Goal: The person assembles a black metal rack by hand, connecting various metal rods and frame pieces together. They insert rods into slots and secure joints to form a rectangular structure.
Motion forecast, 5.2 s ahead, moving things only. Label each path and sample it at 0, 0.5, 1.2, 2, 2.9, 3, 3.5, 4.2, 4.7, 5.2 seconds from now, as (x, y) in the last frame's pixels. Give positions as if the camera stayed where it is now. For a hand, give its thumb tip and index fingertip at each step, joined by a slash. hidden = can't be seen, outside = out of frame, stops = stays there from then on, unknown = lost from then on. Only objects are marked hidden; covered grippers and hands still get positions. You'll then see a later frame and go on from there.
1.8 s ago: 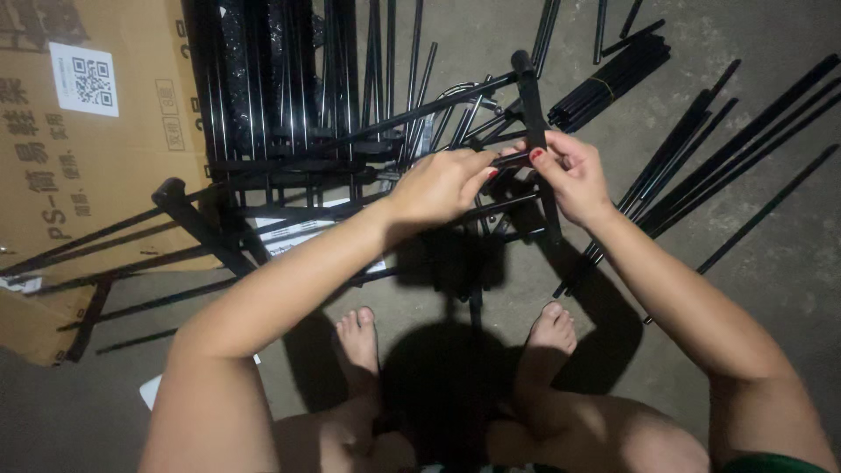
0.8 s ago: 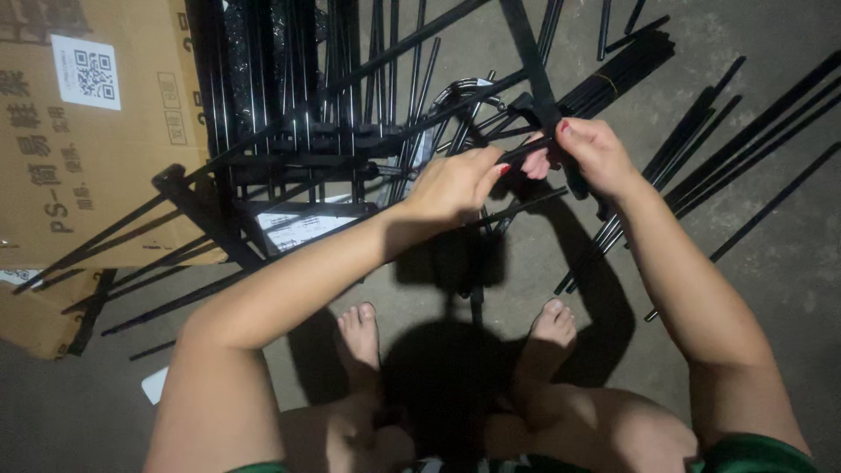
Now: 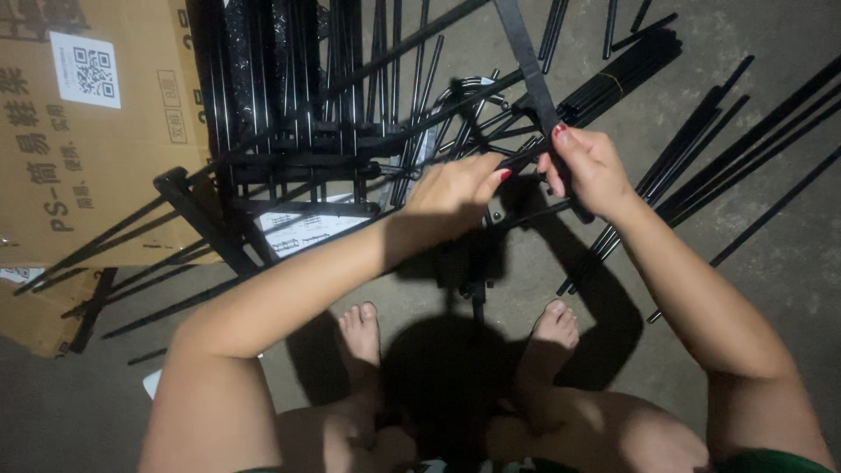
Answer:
left hand: (501, 174)/(501, 168) (500, 192)/(484, 192) (504, 97)/(499, 87) (508, 100)/(480, 102) (513, 119)/(488, 122) (516, 121)/(490, 125) (498, 164)/(510, 141) (510, 202)/(525, 194) (502, 140)/(512, 128) outside
right hand: (561, 130)/(544, 165) (543, 155)/(533, 181) (524, 101)/(509, 83) (522, 100)/(506, 104) (539, 105)/(516, 130) (538, 110)/(515, 131) (540, 78)/(485, 116) (529, 120)/(498, 170) (565, 83)/(503, 114) (544, 139)/(533, 142)

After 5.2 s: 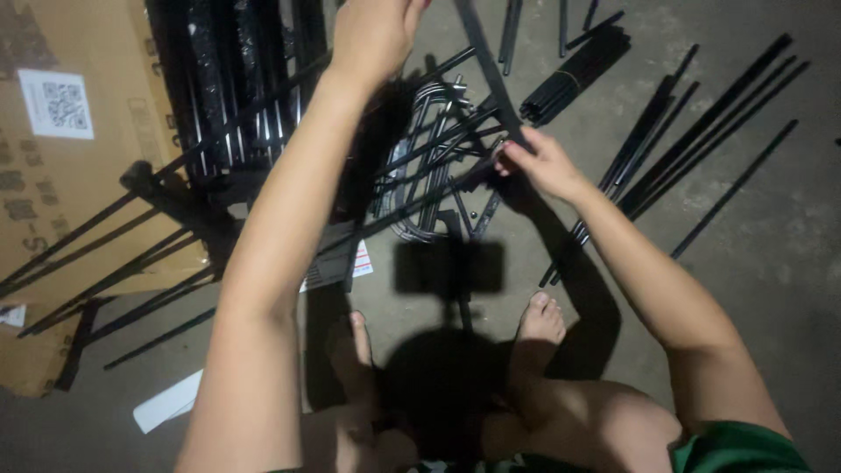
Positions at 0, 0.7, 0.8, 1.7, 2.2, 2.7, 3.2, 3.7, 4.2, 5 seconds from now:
left hand: (423, 0)/outside (514, 197)/(496, 199) (524, 213)/(501, 213) (495, 195)/(476, 183) (505, 200)/(486, 189) (504, 196)/(483, 188) (476, 240)/(466, 227) (454, 245)/(453, 241) (199, 111)/(178, 125) (182, 88)/(173, 117)
right hand: (509, 144)/(499, 148) (558, 115)/(528, 155) (572, 127)/(538, 160) (560, 167)/(531, 175) (581, 168)/(547, 179) (584, 164)/(549, 179) (546, 217)/(521, 222) (501, 167)/(489, 173) (543, 154)/(522, 178) (638, 189)/(601, 207)

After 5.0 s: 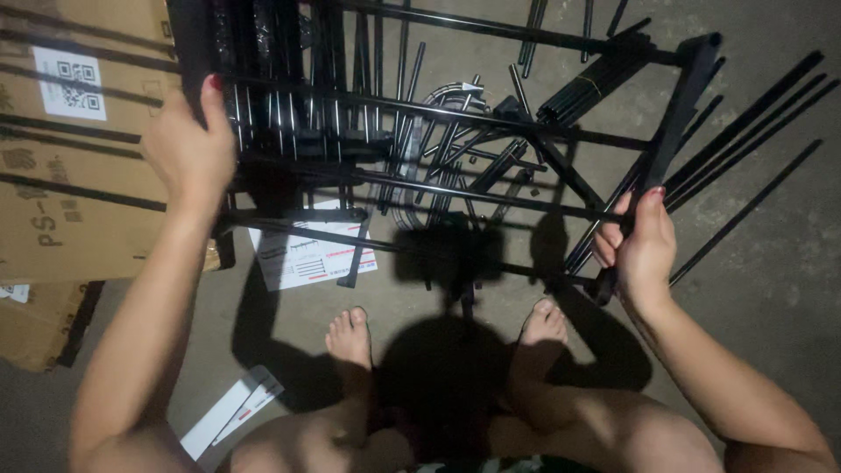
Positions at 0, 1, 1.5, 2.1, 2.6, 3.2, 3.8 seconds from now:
left hand: (209, 79)/(199, 107) (231, 54)/(220, 73) (214, 29)/(216, 70) (156, 95)/(190, 87) (153, 112)/(182, 97) (182, 94)/(142, 119) (165, 47)/(178, 45)
right hand: (664, 192)/(623, 210) (621, 177)/(575, 192) (597, 149)/(551, 176) (651, 222)/(571, 256) (624, 246)/(581, 274) (692, 129)/(617, 162) (699, 236)/(625, 278)

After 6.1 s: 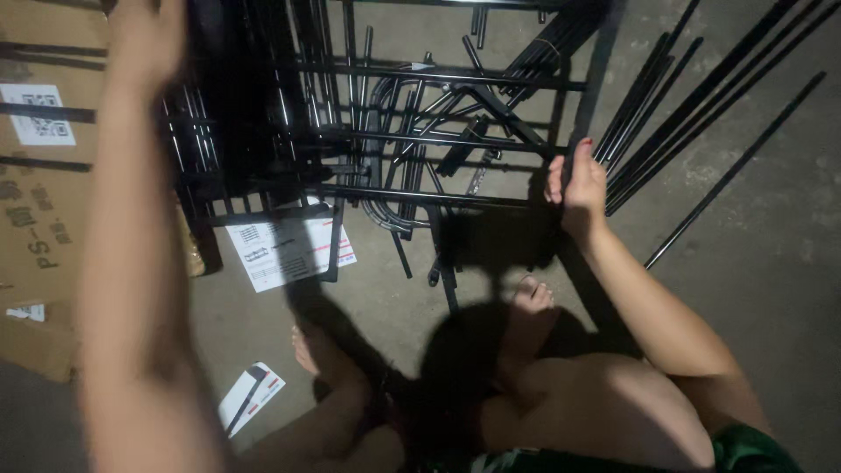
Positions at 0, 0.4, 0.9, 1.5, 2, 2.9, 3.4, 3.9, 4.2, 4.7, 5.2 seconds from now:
left hand: outside (212, 159)/(205, 166) (162, 148)/(193, 151) (35, 26)/(64, 53) unknown
right hand: (595, 145)/(558, 170) (602, 161)/(560, 136) (619, 177)/(576, 146) (472, 267)/(468, 258) (516, 169)/(530, 120) (437, 153)/(442, 150) (379, 167)/(388, 143) (403, 135)/(421, 116) (409, 117)/(431, 91) (445, 49)/(450, 33) (398, 49)/(407, 41)

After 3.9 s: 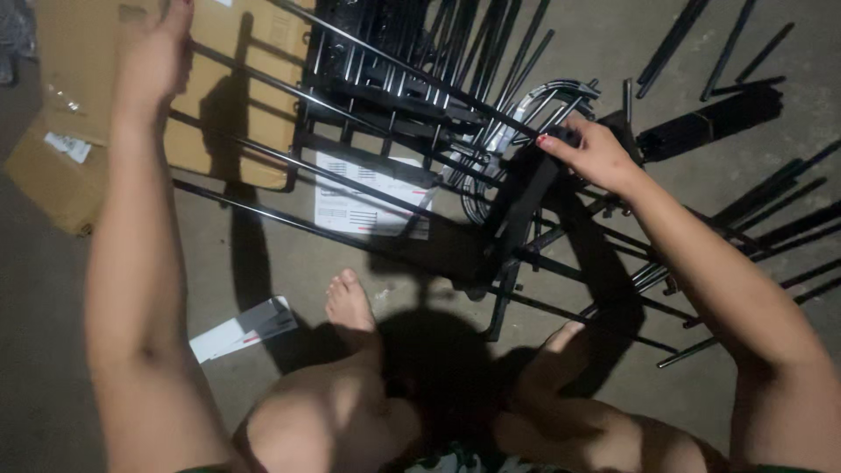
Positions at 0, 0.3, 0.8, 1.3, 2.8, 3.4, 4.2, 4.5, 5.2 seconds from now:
black plastic side bracket: (565, 226) (565, 226) (565, 226) hidden (586, 217) (670, 175) (696, 145) (680, 151) (684, 159)
left hand: (180, 1)/(191, 48) outside/(199, 6) outside/(215, 0) (484, 224)/(516, 171) (418, 131)/(466, 64) (445, 171)/(480, 122) (589, 11)/(570, 8) (591, 113)/(562, 108) (596, 151)/(592, 135)
right hand: (544, 145)/(561, 134) (561, 132)/(586, 115) (630, 83)/(638, 69) (587, 63)/(595, 58) (549, 254)/(539, 244) (697, 164)/(676, 148) (709, 147)/(709, 124) (699, 143)/(682, 148) (718, 175)/(698, 166)

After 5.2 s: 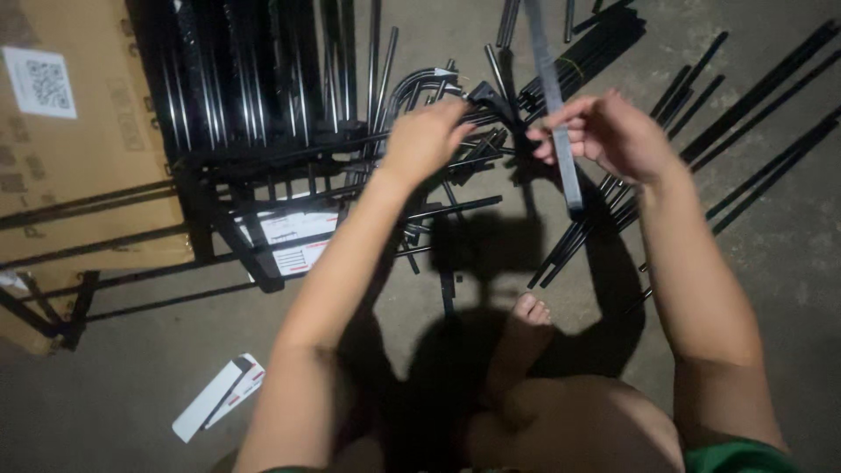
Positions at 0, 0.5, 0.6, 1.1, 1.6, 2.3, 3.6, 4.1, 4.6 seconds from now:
black plastic side bracket: (555, 105) (536, 112) (521, 102) (514, 111) (517, 110) (530, 114) (516, 72) (524, 82) (519, 93)
left hand: (469, 127)/(460, 113) (486, 102)/(492, 83) (490, 98)/(495, 77) (488, 93)/(486, 75) (472, 161)/(457, 127) (477, 160)/(475, 145) (470, 106)/(463, 92) (492, 152)/(481, 146) (486, 150)/(472, 153)
right hand: (574, 113)/(554, 111) (540, 131)/(523, 135) (539, 125)/(520, 127) (520, 131)/(507, 129) (522, 120)/(510, 119) (528, 146)/(519, 137) (523, 145)/(510, 131) (538, 127)/(518, 135) (535, 130)/(523, 149)

